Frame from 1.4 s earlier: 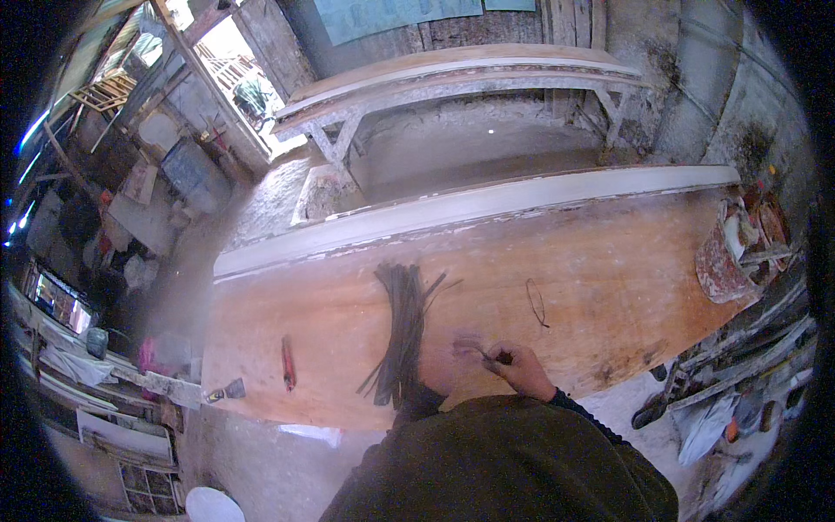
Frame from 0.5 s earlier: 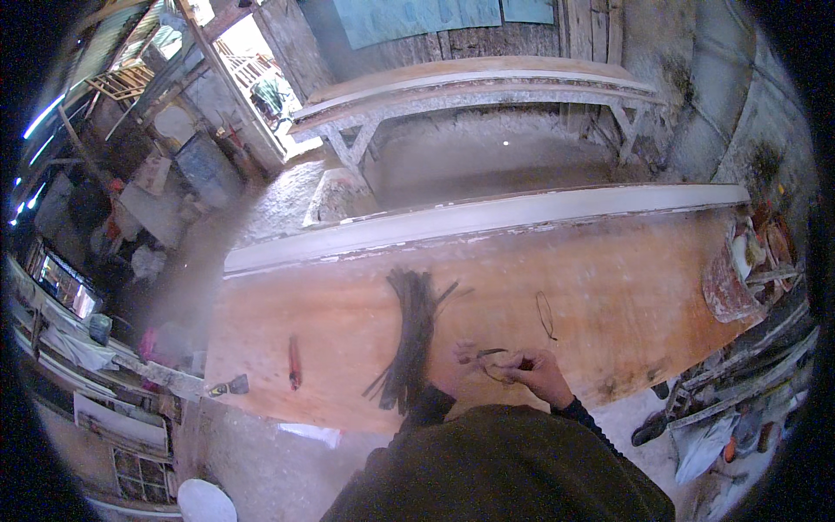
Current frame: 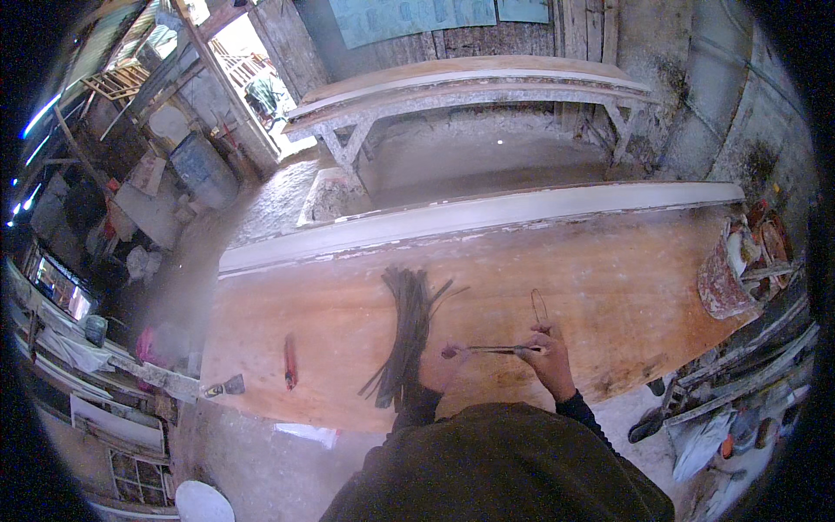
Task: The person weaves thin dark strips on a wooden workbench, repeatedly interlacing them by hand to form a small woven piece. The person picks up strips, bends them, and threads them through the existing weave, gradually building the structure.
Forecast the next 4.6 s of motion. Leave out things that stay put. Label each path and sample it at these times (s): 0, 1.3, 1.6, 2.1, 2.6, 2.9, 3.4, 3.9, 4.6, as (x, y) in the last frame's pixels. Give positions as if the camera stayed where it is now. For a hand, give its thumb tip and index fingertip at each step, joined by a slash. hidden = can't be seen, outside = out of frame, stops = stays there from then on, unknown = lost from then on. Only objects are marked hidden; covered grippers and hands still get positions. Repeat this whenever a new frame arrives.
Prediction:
thin dark strip loop: (496, 350) (485, 364) (493, 355) (506, 355) (490, 366) (508, 362) (485, 362) (517, 366) (491, 364)
left hand: (468, 354)/(465, 353) (462, 347)/(457, 343) (473, 353)/(467, 343) (492, 371)/(488, 364) (472, 357)/(465, 353) (498, 379)/(491, 363) (461, 348)/(456, 345) (505, 388)/(504, 386) (478, 356)/(473, 353)
right hand: (521, 352)/(522, 344) (508, 378)/(506, 378) (510, 368)/(514, 366) (525, 343)/(528, 338) (508, 382)/(509, 378) (517, 357)/(524, 356) (508, 373)/(507, 372) (518, 350)/(519, 342) (506, 380)/(507, 376)

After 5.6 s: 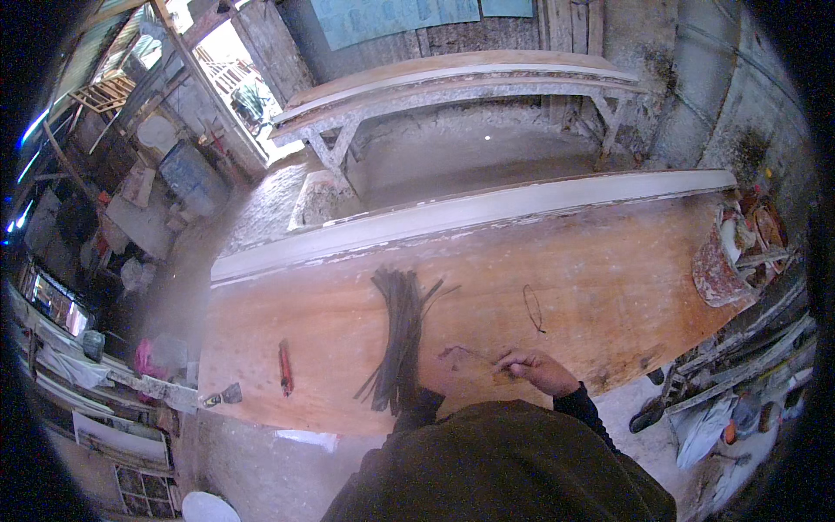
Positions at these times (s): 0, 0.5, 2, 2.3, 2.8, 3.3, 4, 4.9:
thin dark strip loop: (480, 360) (484, 362) (469, 370) (537, 327) (539, 315) stops
long dark fibre strip: hidden hidden hidden hidden hidden (441, 342) (514, 340) (471, 349)
left hand: (463, 354)/(464, 353) (479, 357)/(477, 354) (444, 352)/(443, 349) (429, 344)/(418, 330) (413, 347)/(409, 341) (446, 350)/(446, 349) (388, 339)/(381, 338) (466, 353)/(471, 344)
right hand: (511, 373)/(505, 372) (499, 383)/(495, 375) (490, 389)/(496, 391) (530, 340)/(537, 344) (543, 336)/(551, 320) (479, 367)/(478, 359) (500, 381)/(493, 374) (477, 372)/(472, 370)

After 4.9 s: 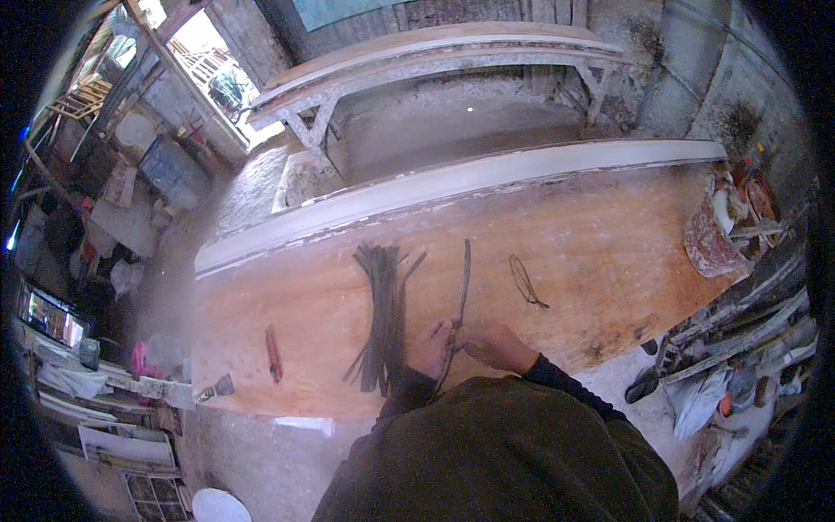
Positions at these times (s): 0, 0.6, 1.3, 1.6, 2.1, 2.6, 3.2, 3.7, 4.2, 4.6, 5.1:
left hand: (453, 327)/(458, 318) (452, 316)/(443, 298) (453, 327)/(451, 320) (458, 329)/(458, 321) (457, 333)/(451, 328) (454, 329)/(455, 321) (459, 330)/(461, 330) (463, 335)/(461, 332) (464, 332)/(465, 324) (461, 336)/(457, 334) (457, 327)/(450, 334)
right hand: (465, 347)/(461, 345) (459, 324)/(465, 318) (466, 331)/(468, 325) (469, 331)/(471, 330) (469, 339)/(475, 332) (470, 333)/(476, 323) (469, 337)/(473, 330) (472, 338)/(478, 332) (473, 328)/(479, 326) (472, 339)/(472, 318) (468, 344)/(469, 314)

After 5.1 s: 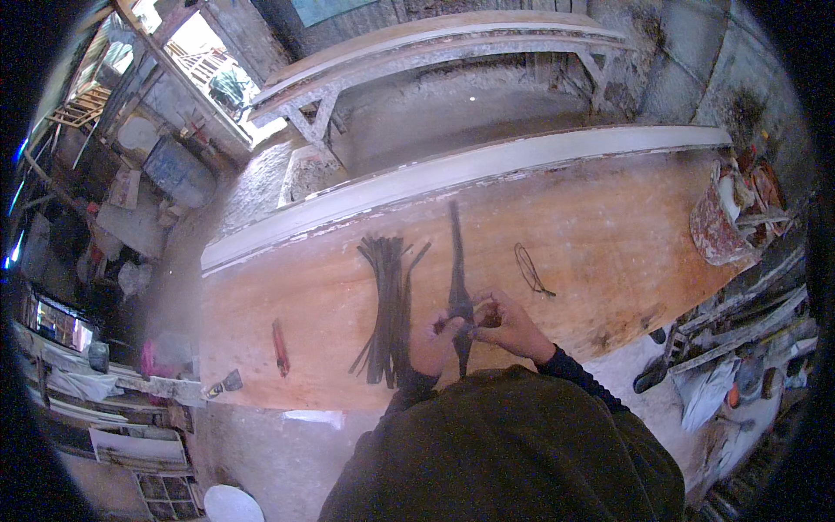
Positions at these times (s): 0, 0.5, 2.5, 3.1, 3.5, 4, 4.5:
long dark fibre strip: (461, 308) (457, 307) (351, 315) (463, 306) (462, 308) (464, 312) (278, 381)
bent dark strip: hidden hidden (497, 285) (488, 270) stops
left hand: (460, 316)/(454, 324) (466, 325)/(465, 317) (360, 328)/(364, 328) (463, 324)/(459, 323) (461, 324)/(457, 320) (457, 326)/(459, 321) (240, 370)/(241, 358)
right hand: (472, 334)/(472, 303) (474, 324)/(475, 299) (503, 290)/(506, 277) (472, 319)/(472, 318) (471, 323)/(476, 320) (471, 324)/(477, 318) (502, 301)/(510, 296)

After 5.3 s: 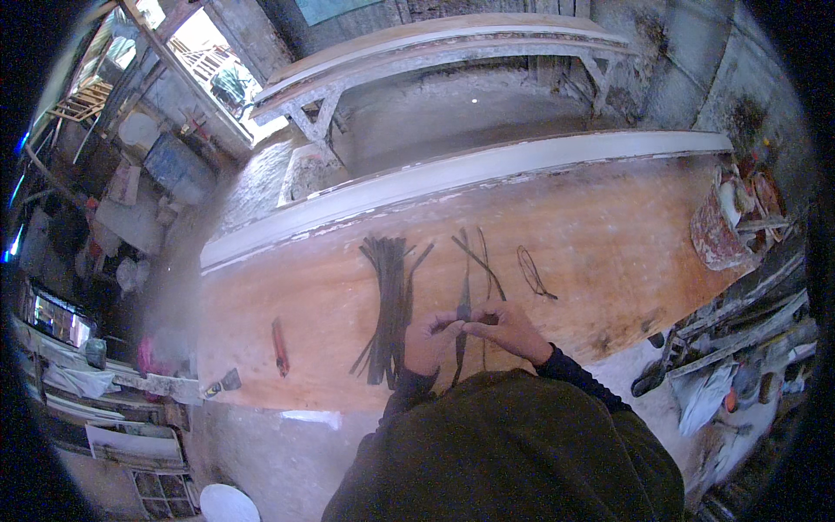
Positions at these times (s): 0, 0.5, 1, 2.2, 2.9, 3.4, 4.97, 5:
long dark fibre strip: (463, 313) (466, 314) (467, 322) (506, 292) (465, 323) (453, 327) (465, 325) (465, 325)
left hand: (459, 326)/(455, 321) (462, 330)/(458, 327) (454, 328)/(456, 323) (459, 308)/(453, 290) (406, 328)/(406, 323) (361, 313)/(357, 300) (459, 315)/(460, 308) (459, 315)/(461, 309)
right hand: (467, 330)/(469, 328) (472, 329)/(475, 327) (481, 323)/(486, 316) (524, 304)/(521, 293) (522, 312)/(527, 311) (522, 317)/(533, 322) (468, 324)/(477, 320) (469, 323)/(478, 319)

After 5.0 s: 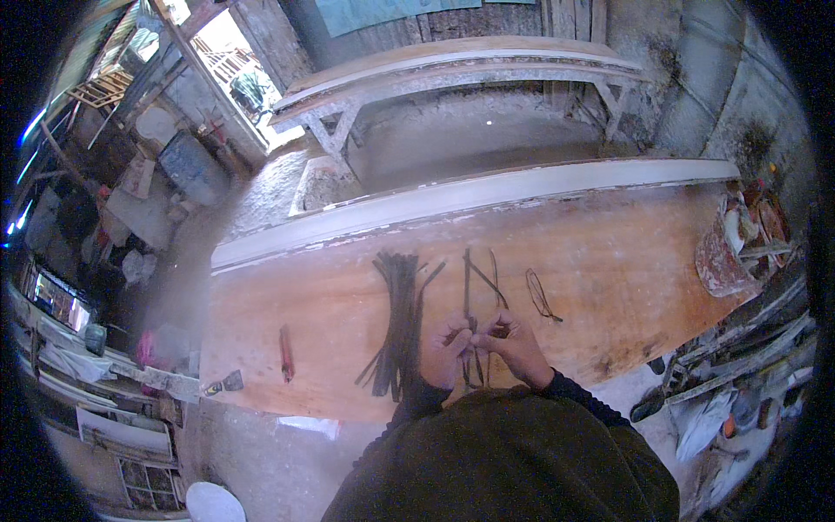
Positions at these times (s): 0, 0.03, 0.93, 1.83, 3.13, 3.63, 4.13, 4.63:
long dark fibre strip: (472, 342) (472, 342) (477, 332) (456, 329) (463, 324) (474, 320) (477, 319) (484, 316)

